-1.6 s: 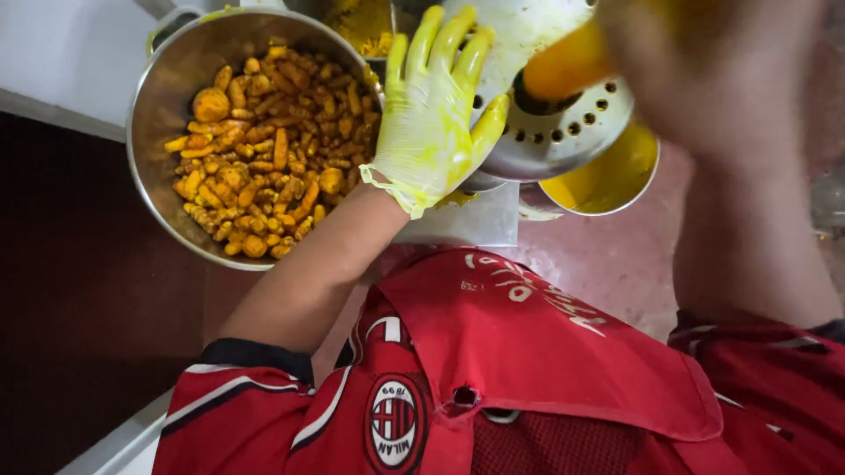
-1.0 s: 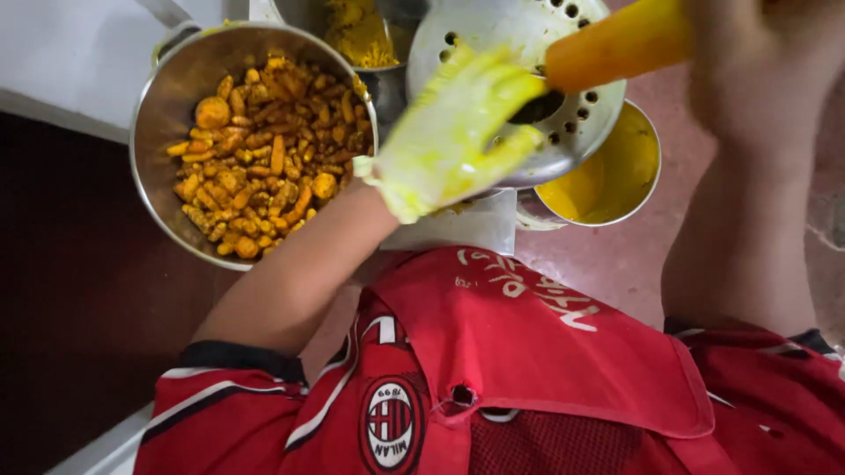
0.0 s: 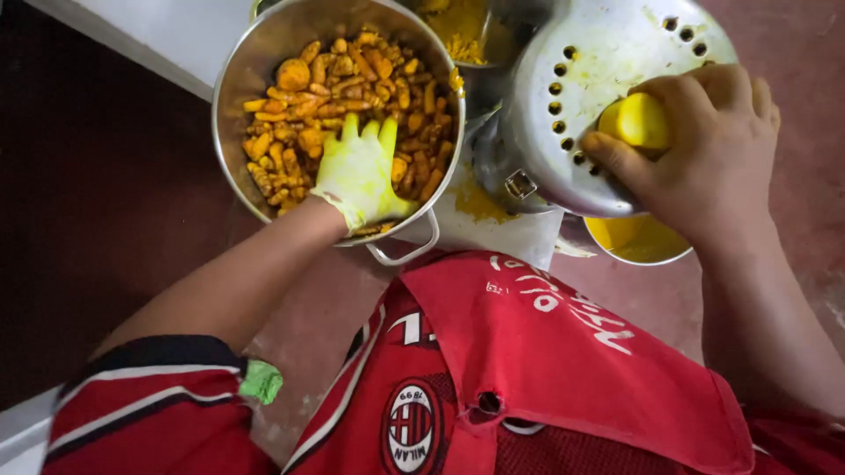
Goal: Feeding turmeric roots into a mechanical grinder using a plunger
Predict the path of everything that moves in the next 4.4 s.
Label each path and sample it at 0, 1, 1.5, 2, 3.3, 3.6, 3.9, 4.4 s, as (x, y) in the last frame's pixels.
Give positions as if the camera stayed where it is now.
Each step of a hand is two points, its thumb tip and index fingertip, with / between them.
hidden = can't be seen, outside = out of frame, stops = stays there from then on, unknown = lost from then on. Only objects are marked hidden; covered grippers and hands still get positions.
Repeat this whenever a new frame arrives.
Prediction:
yellow-orange plunger: (635, 123) (689, 25) (682, 37) (680, 32) (697, 19) (685, 18) (749, 20) (759, 30)
handful of turmeric roots: hidden hidden hidden hidden (385, 108) (379, 61) (420, 20) (843, 89)
left hand: (415, 207)/(389, 120) (427, 206)/(401, 130) (415, 204)/(408, 127) (417, 198)/(407, 130) (377, 87)/(351, 95) (372, 98)/(373, 58) (417, 43)/(397, 23) (712, 90)/(754, 29)
right hand: (590, 141)/(644, 94) outside outside/(776, 2) outside/(807, 15) outside outside/(791, 14) outside/(797, 9) outside/(812, 4)

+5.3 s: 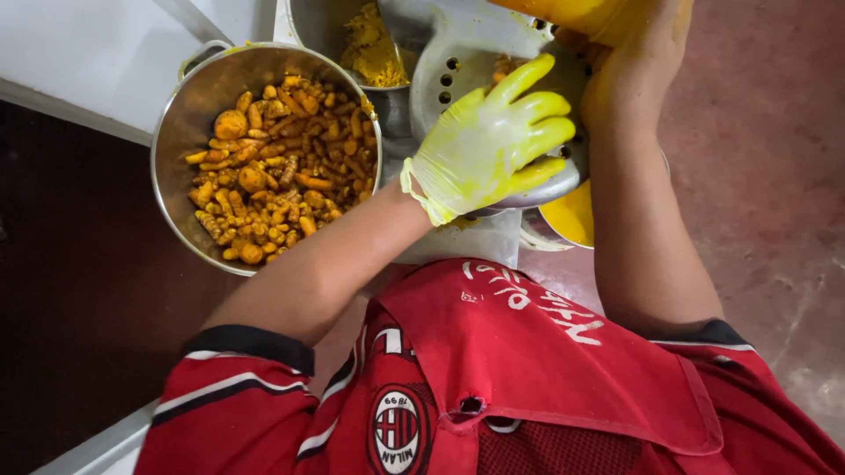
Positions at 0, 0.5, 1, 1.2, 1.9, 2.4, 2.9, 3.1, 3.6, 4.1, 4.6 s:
yellow-orange plunger: (581, 15) (623, 15) (584, 83) (532, 92) (511, 114) (520, 106) (552, 37) (553, 35) (544, 44) stops
handful of turmeric roots: (506, 71) (514, 124) (514, 124) hidden hidden hidden hidden hidden hidden hidden hidden
left hand: (563, 164)/(566, 130) (566, 136)/(558, 71) (400, 98)/(414, 58) (358, 94)/(362, 61) (297, 99)/(297, 76) (331, 242)/(303, 166) (320, 164)/(290, 126) (301, 136)/(248, 106) (335, 146)/(264, 96) (350, 132)/(300, 97) (379, 193)/(333, 88)
right hand: outside outside (595, 53)/(614, 17) (533, 61)/(543, 36) (487, 109)/(503, 94) (494, 118)/(512, 82) outside outside outside/(619, 2) outside outside

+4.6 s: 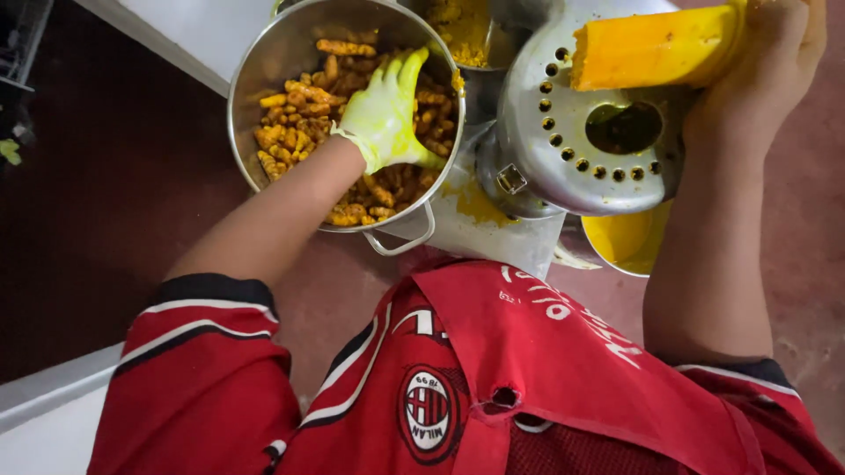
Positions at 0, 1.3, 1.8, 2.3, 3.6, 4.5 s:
yellow-orange plunger: (657, 49) (665, 45) (658, 45) (662, 42) (678, 27) (671, 35)
handful of turmeric roots: hidden hidden (437, 114) (435, 103) (439, 43) (645, 121)
left hand: (438, 168)/(418, 52) (417, 133)/(433, 88) (446, 146)/(441, 93) (452, 126)/(437, 81) (460, 61)/(465, 34) (664, 157)/(676, 104)
right hand: outside/(773, 12) (772, 1)/(772, 8) (766, 11)/(758, 7) outside/(777, 16) (783, 6)/(781, 28) (766, 20)/(772, 35)

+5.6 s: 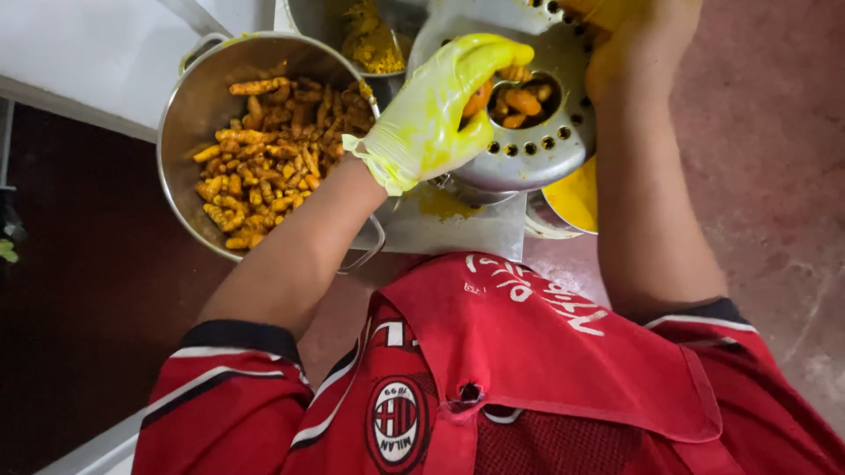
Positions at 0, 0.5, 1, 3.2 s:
left hand: (479, 121)/(524, 56) (466, 115)/(495, 83) (314, 88)/(332, 48) (298, 52)/(277, 48)

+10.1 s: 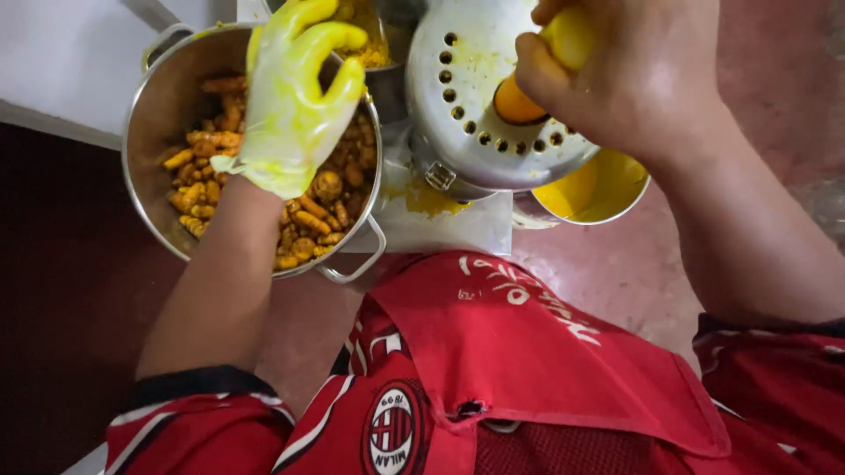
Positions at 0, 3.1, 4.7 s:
yellow-orange plunger: (544, 73) (561, 78) (591, 11)
left hand: (352, 67)/(359, 42) (384, 3)/(354, 36) (332, 129)/(273, 89)
right hand: (535, 37)/(551, 22) (569, 23)/(574, 10) outside

